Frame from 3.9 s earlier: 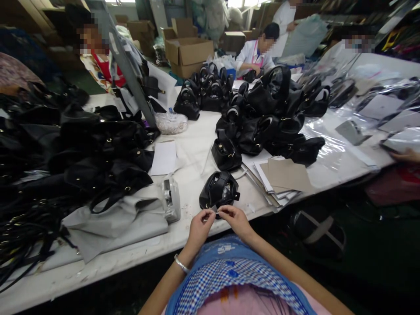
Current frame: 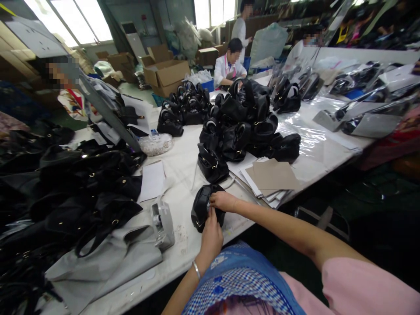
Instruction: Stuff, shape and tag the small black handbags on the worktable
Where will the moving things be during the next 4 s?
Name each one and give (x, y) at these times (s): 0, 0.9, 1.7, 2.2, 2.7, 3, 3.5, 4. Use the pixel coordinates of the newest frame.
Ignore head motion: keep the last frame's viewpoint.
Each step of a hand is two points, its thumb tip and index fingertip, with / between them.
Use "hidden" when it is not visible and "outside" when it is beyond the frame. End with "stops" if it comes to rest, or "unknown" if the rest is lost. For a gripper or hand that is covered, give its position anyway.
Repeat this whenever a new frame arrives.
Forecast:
small black handbag: (207, 207) (209, 194) hidden hidden (208, 200) (210, 203) stops

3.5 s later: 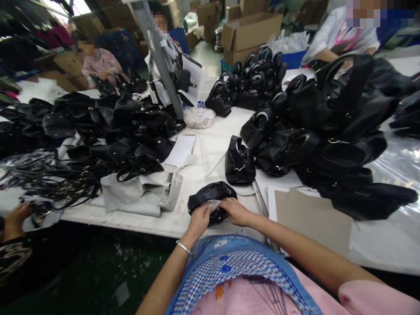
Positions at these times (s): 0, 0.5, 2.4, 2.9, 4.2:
left hand: (211, 206)/(214, 203) (216, 212)/(220, 214) unknown
right hand: (230, 214)/(218, 210) (227, 213)/(222, 211) (218, 212)/(217, 208) (219, 217)/(214, 206) (215, 210)/(214, 209)

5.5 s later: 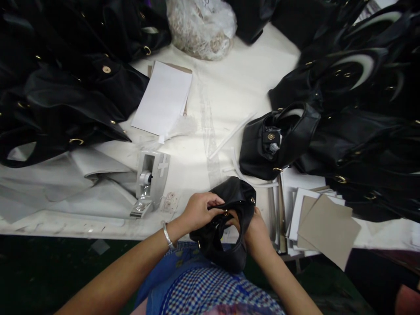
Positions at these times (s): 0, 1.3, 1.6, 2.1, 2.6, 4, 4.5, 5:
small black handbag: (225, 223) (222, 211) (222, 210) (214, 213) (217, 209) (219, 206) (217, 203) (221, 199)
left hand: (224, 211)/(227, 208) (223, 210)/(220, 196) (224, 198)/(225, 189) (227, 194)/(228, 175) (233, 199)/(235, 183) (232, 225)/(228, 213) unknown
right hand: (232, 214)/(225, 212) (241, 234)/(242, 227) (255, 225)/(264, 210) (244, 207)/(257, 196) (251, 216)/(261, 202) (228, 219)/(227, 213) (235, 225)/(234, 213) (243, 220)/(257, 208)

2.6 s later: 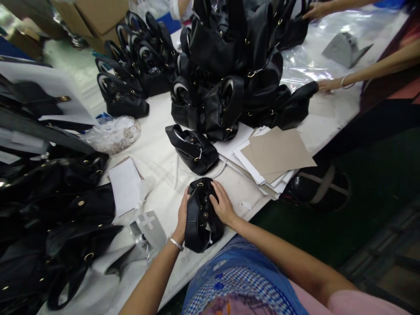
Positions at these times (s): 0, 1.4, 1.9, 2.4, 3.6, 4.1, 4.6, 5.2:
small black handbag: (202, 214) (204, 211) (196, 211) (202, 205) (203, 211) stops
white foam strip: (177, 171) (177, 171) (177, 171) (177, 171) (174, 170) (165, 173) (234, 204) (231, 199)
left hand: (192, 199)/(189, 189) (202, 215)/(197, 210) unknown
right hand: (212, 198)/(212, 184) (207, 214)/(205, 211) (205, 213)/(199, 207) (211, 205)/(221, 188) (217, 206)/(214, 203) (224, 222)/(219, 215) (209, 256)/(204, 242) (217, 228)/(211, 224)

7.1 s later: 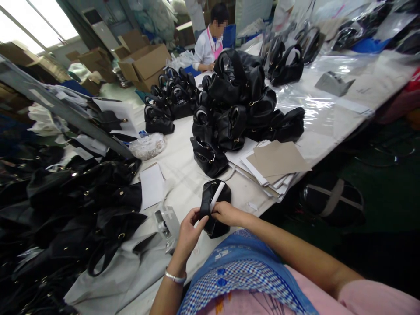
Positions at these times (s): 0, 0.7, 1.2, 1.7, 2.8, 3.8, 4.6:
small black handbag: (215, 208) (215, 208) (215, 208) (214, 207) (215, 208) (214, 125) (213, 126)
white foam strip: (217, 195) (214, 196) (212, 205) hidden hidden hidden hidden
left hand: (208, 216)/(207, 209) (209, 215)/(208, 210) (209, 218)/(209, 208) (206, 213)/(206, 203) (210, 205)/(206, 194) (226, 90)/(218, 88) (202, 180)/(200, 180)
right hand: (212, 215)/(207, 219) (214, 199)/(212, 200) (212, 197)/(211, 204) (216, 207)/(213, 205) (226, 230)/(217, 226) (248, 211)/(240, 209) (231, 184)/(224, 176)

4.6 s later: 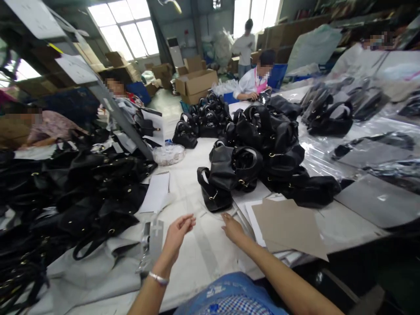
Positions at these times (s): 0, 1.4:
right hand: (226, 227)/(222, 214) (184, 131)/(191, 126)

